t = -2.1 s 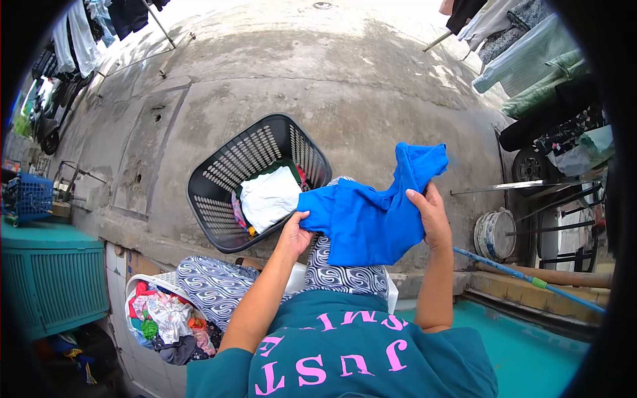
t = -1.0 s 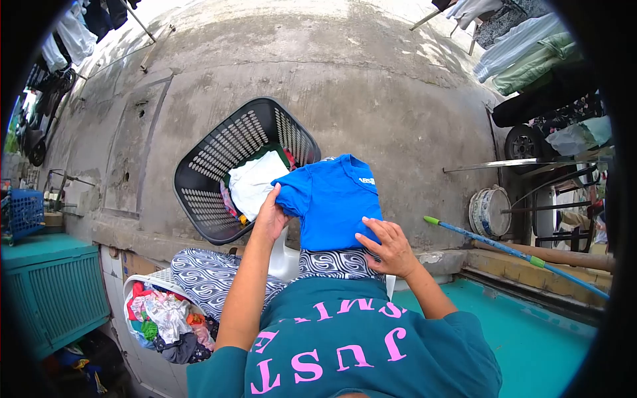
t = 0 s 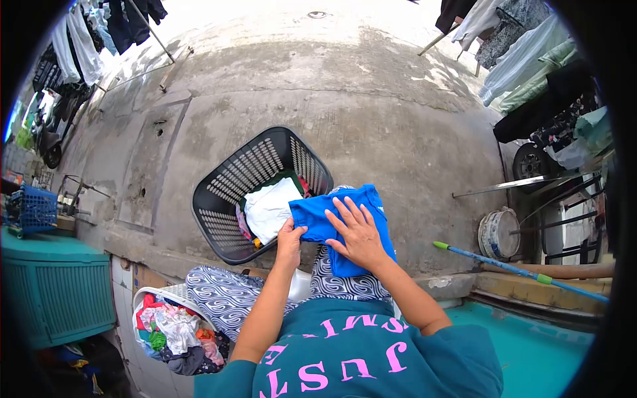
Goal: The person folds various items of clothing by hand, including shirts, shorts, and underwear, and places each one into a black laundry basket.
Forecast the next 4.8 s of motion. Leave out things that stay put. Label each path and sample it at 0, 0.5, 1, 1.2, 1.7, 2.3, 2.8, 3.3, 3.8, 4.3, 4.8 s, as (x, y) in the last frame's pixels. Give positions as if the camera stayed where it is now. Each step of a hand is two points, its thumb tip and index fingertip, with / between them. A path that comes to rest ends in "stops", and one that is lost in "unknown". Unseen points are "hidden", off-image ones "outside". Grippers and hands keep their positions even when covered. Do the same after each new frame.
blue t-shirt: (348, 227) (360, 228) (366, 229) (371, 227) (257, 183) (230, 198) (247, 220) stops
white printed underwear: (178, 329) (178, 329) (178, 329) (178, 329) (178, 329) (178, 329) (178, 329) (177, 331) (161, 296) (208, 281) (199, 277)
left hand: (307, 228)/(305, 212) (348, 219)/(325, 188) (373, 245)/(362, 216) (373, 264)/(371, 233) (213, 272)/(201, 256) (198, 276)/(189, 268) (200, 274)/(191, 266) (173, 315)/(160, 315) (157, 322)/(148, 322) (205, 317)/(201, 311) (214, 288)/(209, 281)
right hand: (330, 240)/(330, 213) (380, 205)/(385, 190) (353, 207)/(356, 185) (363, 206)/(360, 201) (261, 169)/(255, 159) (239, 218)/(229, 211) (254, 240)/(254, 235) (260, 245)/(265, 242) (243, 224)/(239, 221) (232, 279)/(224, 272) (228, 272)/(223, 268)

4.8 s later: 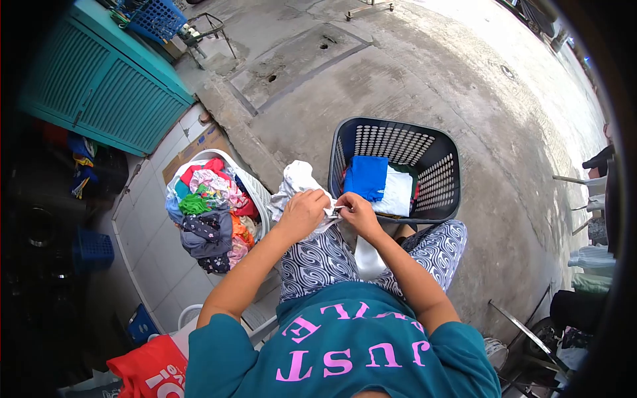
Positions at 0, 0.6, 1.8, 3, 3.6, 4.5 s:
white printed underwear: (300, 189) (402, 153) (392, 190) (401, 178) (401, 175) (399, 193)
left hand: (324, 214)/(325, 205) (375, 171)/(386, 161) (365, 181)/(377, 170) (406, 151)/(403, 136) (386, 140)/(385, 121) (321, 205)/(322, 194)
right hand: (343, 211)/(341, 204) (434, 165)/(429, 158) (421, 200)/(416, 197) (419, 146)/(421, 145) (425, 153)/(420, 134) (401, 213)/(398, 208)

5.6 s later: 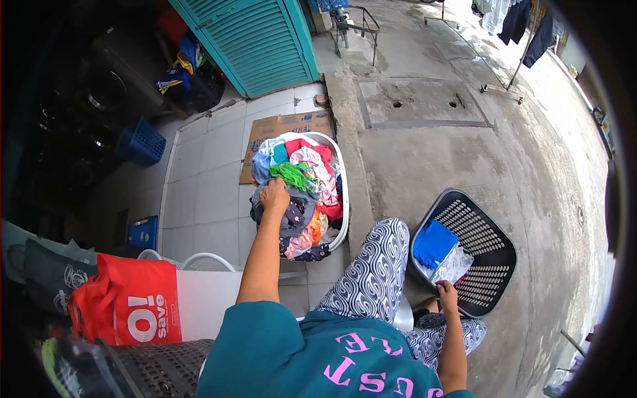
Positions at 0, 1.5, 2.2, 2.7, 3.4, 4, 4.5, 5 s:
green cartoon-print shorts: (291, 175) (433, 264) (449, 272) (448, 219) (440, 262) (440, 255) (455, 265) (456, 249)
left hand: (284, 190)/(278, 184) (466, 241)/(468, 237) (451, 247)/(452, 246) (427, 221)/(434, 219) (430, 233)/(437, 223) (429, 232)/(438, 220) (425, 270)/(448, 266) (458, 252)/(476, 242)
right hand: (440, 285)/(438, 284) (475, 238)/(458, 241) (489, 250)/(486, 257) (477, 261)/(481, 258) (482, 290)/(483, 283) (489, 281)/(484, 274) (504, 257)/(505, 242) (497, 270)/(501, 266)

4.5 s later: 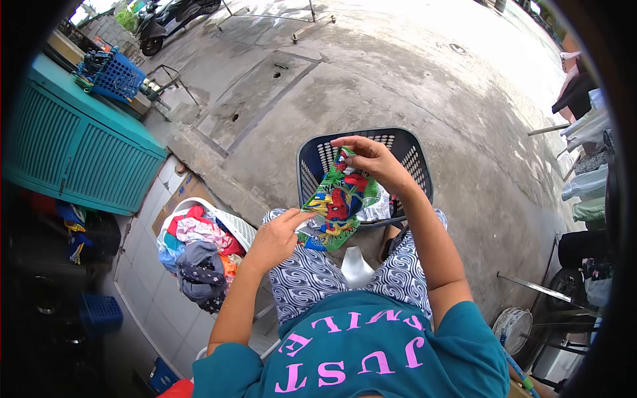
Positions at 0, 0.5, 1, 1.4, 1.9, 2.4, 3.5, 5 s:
green cartoon-print shorts: (336, 202) (334, 187) (329, 184) (341, 211) (368, 187) (375, 187) stops
black floral garment: (202, 276) (202, 276) (202, 276) (202, 276) (202, 276) (202, 276) (201, 281) (176, 255)
left hand: (296, 235)/(312, 215) (322, 193)/(332, 170) (325, 183)/(324, 158) (340, 200)/(337, 180) (305, 206)/(302, 188) (303, 213)/(300, 205) (201, 273)/(183, 264) (174, 243)/(174, 236)
right hand: (346, 161)/(335, 149) (371, 170)/(370, 163) (346, 205)/(348, 179) (358, 197)/(354, 183) (379, 178)/(373, 171) (377, 215)/(377, 203) (376, 215)/(377, 215) (228, 247)/(221, 224)

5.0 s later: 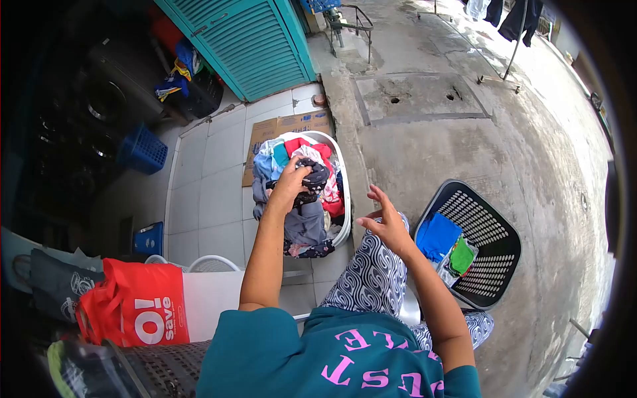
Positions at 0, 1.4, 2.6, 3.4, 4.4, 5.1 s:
black floral garment: (309, 181) (404, 222) (477, 230) (466, 222) (478, 199) (389, 250)
left hand: (310, 167)/(312, 161) (392, 212)/(398, 203) (530, 201)/(528, 213) (451, 192)/(453, 185) (456, 165)/(464, 153) (379, 210)/(391, 226)
right hand: (362, 217)/(371, 192) (437, 210)/(449, 191) (517, 232)/(517, 224) (522, 250)/(527, 231) (528, 256)/(542, 238) (463, 260)/(432, 257)

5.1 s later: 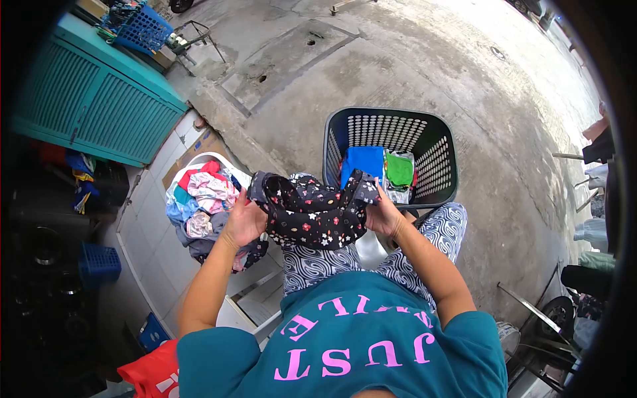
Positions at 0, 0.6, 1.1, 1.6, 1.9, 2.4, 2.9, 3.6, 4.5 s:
black floral garment: (314, 212) (313, 214) (371, 172) (412, 166) (401, 175) stops
pink and white underwear: (212, 190) (212, 190) (212, 190) (212, 190) (212, 190) (212, 190) (212, 190) (233, 166) (367, 185)
left hand: (251, 192)/(278, 196) (289, 223)/(293, 206) (357, 140)/(360, 132) (395, 129)/(403, 123) (356, 147)/(361, 135) (302, 215)/(296, 194) (219, 207)/(216, 199) (204, 155)/(202, 149) (359, 176)/(357, 163)
right hand: (374, 177)/(343, 195) (362, 233)/(351, 210) (424, 170)/(424, 160) (411, 186)/(417, 173) (384, 209)/(385, 202) (384, 215)/(384, 203) (388, 213)/(388, 204) (340, 158)/(338, 151) (366, 156)/(363, 145)

